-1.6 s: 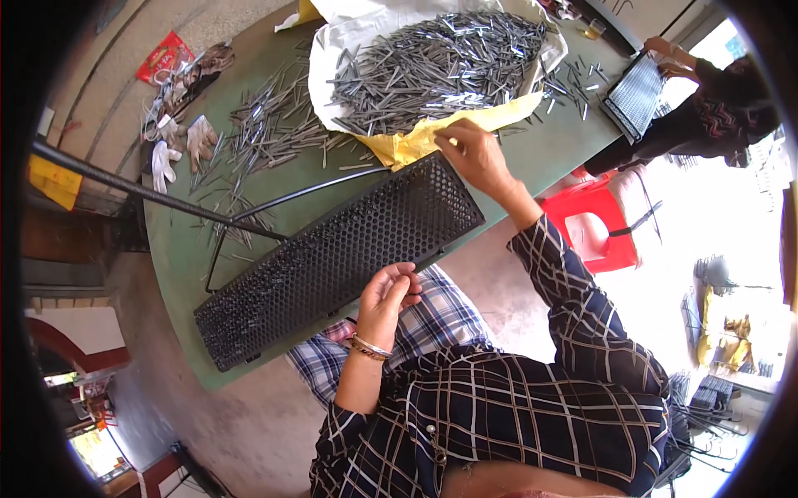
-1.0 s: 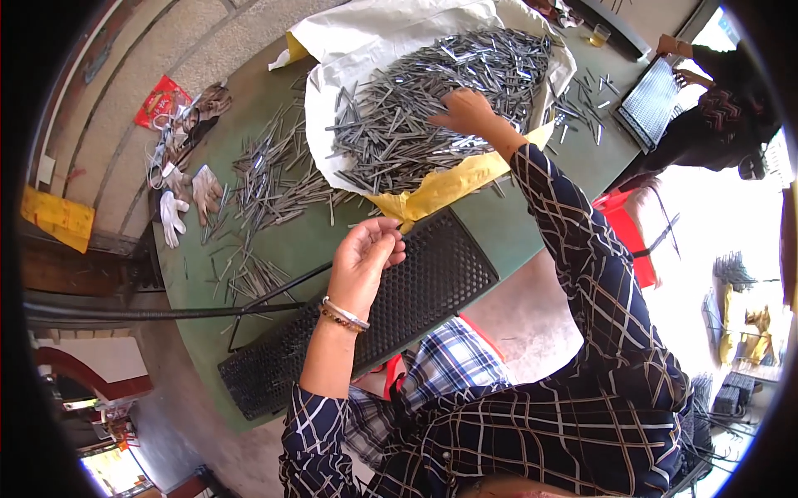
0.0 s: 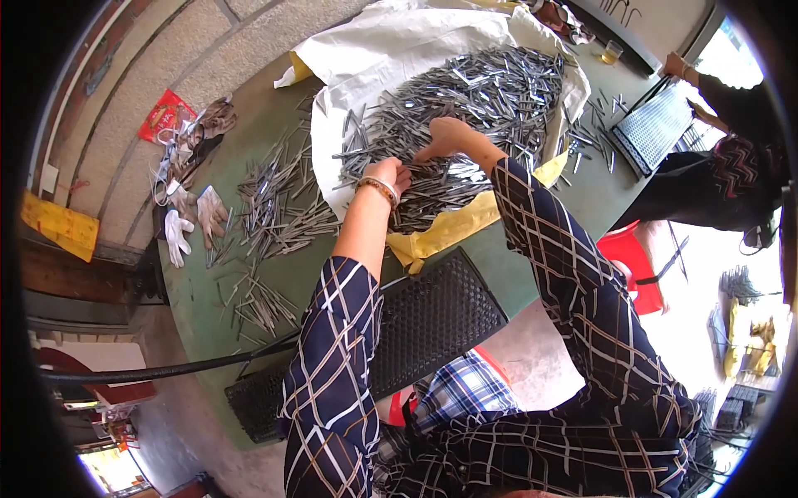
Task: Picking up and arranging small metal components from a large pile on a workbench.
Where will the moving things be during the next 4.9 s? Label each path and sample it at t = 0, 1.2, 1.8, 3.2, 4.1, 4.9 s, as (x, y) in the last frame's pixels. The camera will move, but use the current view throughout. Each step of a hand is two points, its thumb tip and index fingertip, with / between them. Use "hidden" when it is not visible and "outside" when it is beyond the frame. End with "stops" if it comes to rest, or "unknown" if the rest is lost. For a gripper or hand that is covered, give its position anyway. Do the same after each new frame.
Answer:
bundle of thin metal strips: hidden (392, 160) (418, 137) (407, 185) (410, 153) (389, 222)
left hand: (395, 160)/(398, 162) (379, 125)/(395, 137) (407, 110)/(404, 112) (429, 174)/(434, 170) (414, 147)/(405, 141) (410, 219)/(411, 200)
right hand: (415, 165)/(436, 143) (384, 166)/(391, 153) (439, 109)/(417, 112) (389, 133)/(377, 160) (422, 134)/(400, 141) (406, 163)/(384, 157)

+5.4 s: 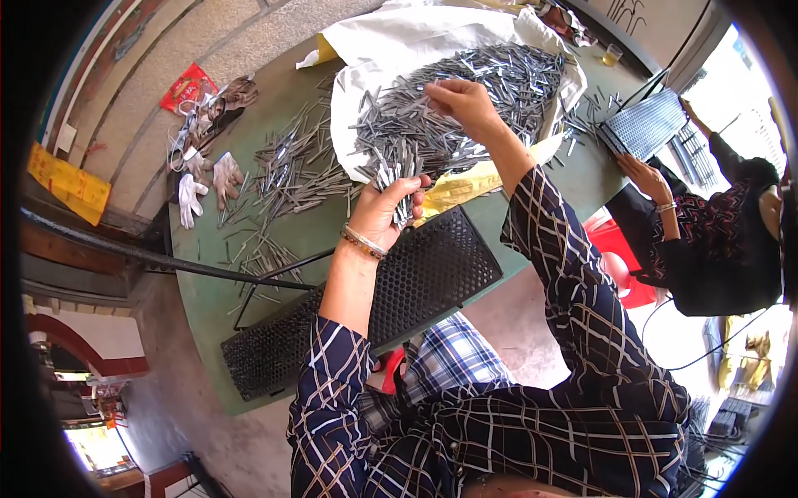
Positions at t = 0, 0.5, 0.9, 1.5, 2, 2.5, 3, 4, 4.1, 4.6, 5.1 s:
bundle of thin metal strips: (399, 181) (404, 304) (407, 335) (410, 342) (405, 340) (413, 337) (415, 341) (411, 338) (413, 337) (410, 336) (414, 342)
thin metal strip: hidden hidden (430, 322) (402, 240) hidden hidden hidden hidden hidden hidden hidden
thin metal strip: hidden hidden hidden hidden hidden hidden hidden hidden (416, 318) (430, 275) (416, 235)
left hand: (416, 183)/(418, 173) (423, 301)/(424, 286) (422, 339)/(424, 327) (422, 340)/(426, 330) (420, 341)/(423, 330) (427, 339)/(429, 327) (429, 338)/(431, 334) (428, 338)/(425, 327) (429, 338)/(427, 328) (427, 334)/(426, 329) (429, 336)/(430, 334)
right hand: (427, 91)/(426, 95) (418, 274)/(417, 275) (422, 305)/(419, 300) (409, 244)/(404, 230) (411, 278)/(408, 265) (422, 243)/(423, 232) (414, 241)/(414, 231) (420, 317)/(420, 311) (421, 318)/(421, 312) (427, 262)/(426, 256) (421, 230)/(420, 222)

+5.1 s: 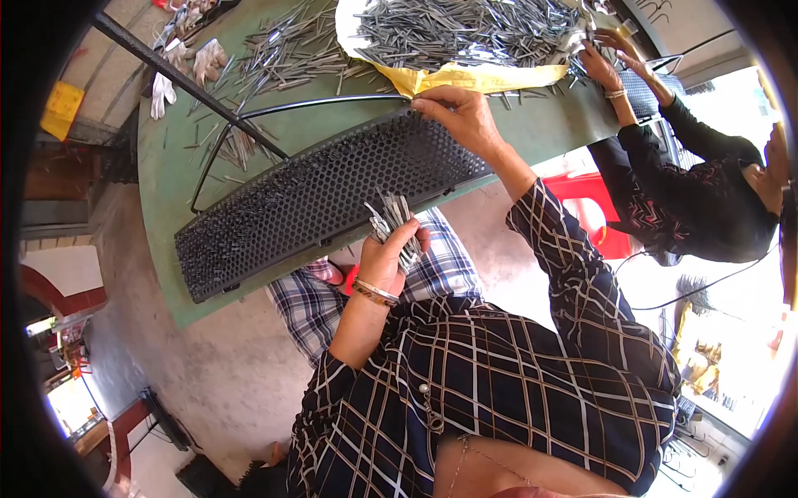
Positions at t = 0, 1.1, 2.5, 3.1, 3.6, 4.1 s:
right hand: (420, 107)/(419, 101) (421, 117)/(419, 113) (411, 200)/(412, 197) (430, 108)/(434, 94) (426, 120)/(429, 107) (428, 155)/(427, 149)

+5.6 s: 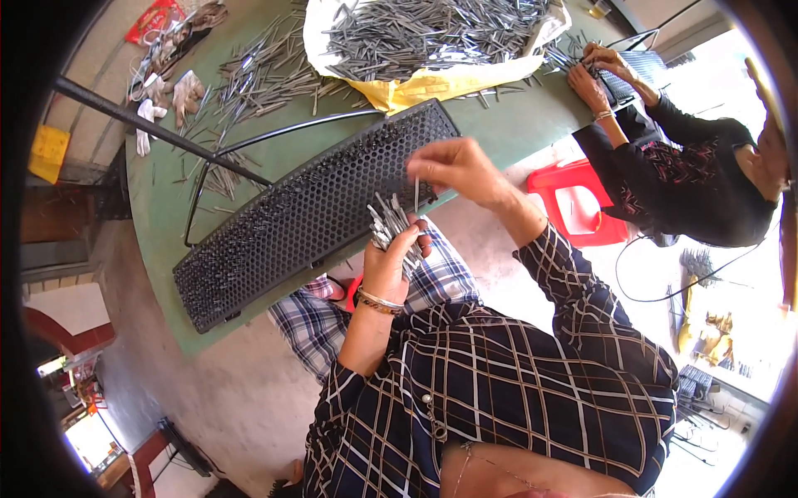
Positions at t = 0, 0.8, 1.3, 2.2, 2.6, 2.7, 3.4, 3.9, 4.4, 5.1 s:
thin metal strip: hidden hidden hidden (410, 192) (432, 111) (431, 108) hidden hidden hidden hidden
thin metal strip: hidden hidden hidden hidden hidden hidden hidden (413, 183) (443, 95) hidden
left hand: (413, 228)/(414, 220) (414, 230)/(415, 223) (415, 228)/(416, 216) (420, 232)/(422, 224) (419, 232)/(420, 220) (420, 232)/(421, 222) (424, 230)/(426, 218) (431, 233)/(432, 223) (420, 227)/(425, 218) (421, 220)/(424, 214)
right hand: (415, 165)/(411, 161) (416, 125)/(415, 114) (390, 164)/(392, 151) (411, 173)/(409, 176) (440, 95)/(440, 91) (438, 99)/(438, 92) (434, 113)/(435, 105) (415, 161)/(409, 166) (450, 90)/(450, 83) (428, 142)/(427, 136)

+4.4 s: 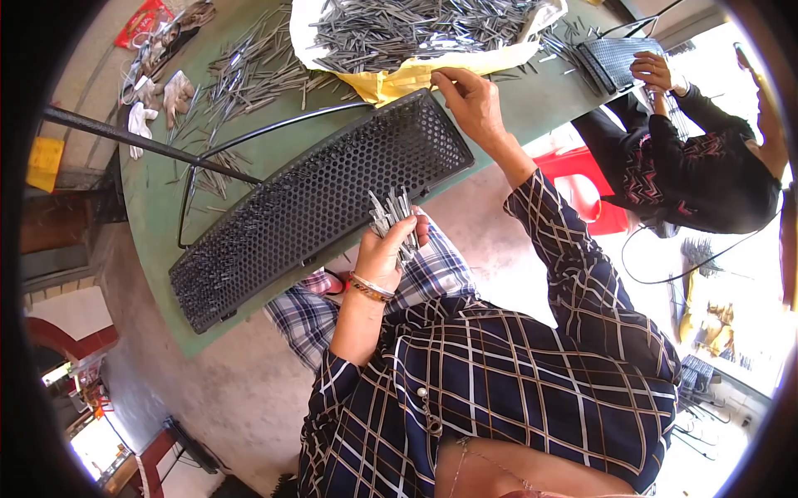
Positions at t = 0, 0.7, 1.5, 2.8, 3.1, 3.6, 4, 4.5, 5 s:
thin metal strip: hidden hidden hidden (414, 179) (431, 100) (423, 98) hidden hidden hidden
right hand: (438, 80)/(438, 72) (415, 134)/(415, 127) (424, 99)/(427, 92) (416, 155)/(413, 153) (435, 86)/(433, 83) (427, 94)/(427, 87) (427, 96)/(427, 88) (425, 103)/(425, 94) (424, 106)/(417, 95)

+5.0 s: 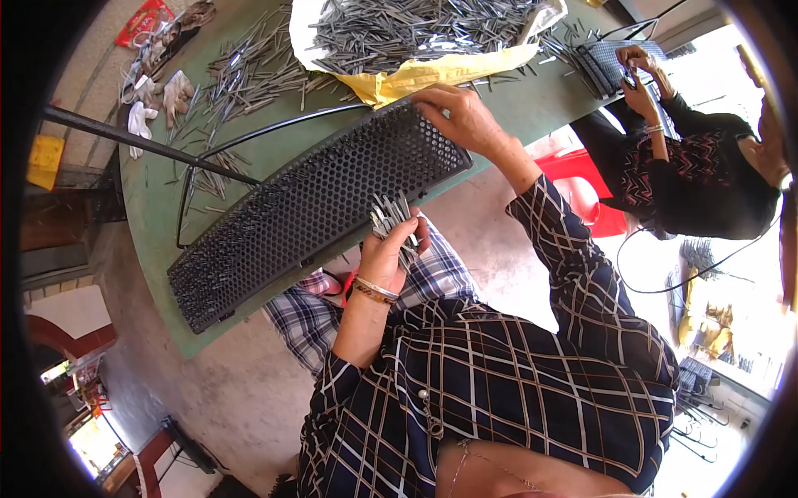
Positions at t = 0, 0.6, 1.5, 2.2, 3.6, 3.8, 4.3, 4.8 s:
bundle of thin metal strips: (394, 224) (395, 225) (397, 224) (391, 217) (403, 212) (396, 208) (395, 214) (388, 222)
thin metal strip: hidden hidden hidden hidden hidden (413, 193) (438, 97) hidden
right hand: (423, 108)/(416, 97) (421, 110)/(418, 101) (424, 106)/(408, 94) (409, 178)/(406, 168) (432, 109)/(432, 101) (417, 176)/(416, 169) (446, 95)/(443, 89) (438, 100)/(435, 89)

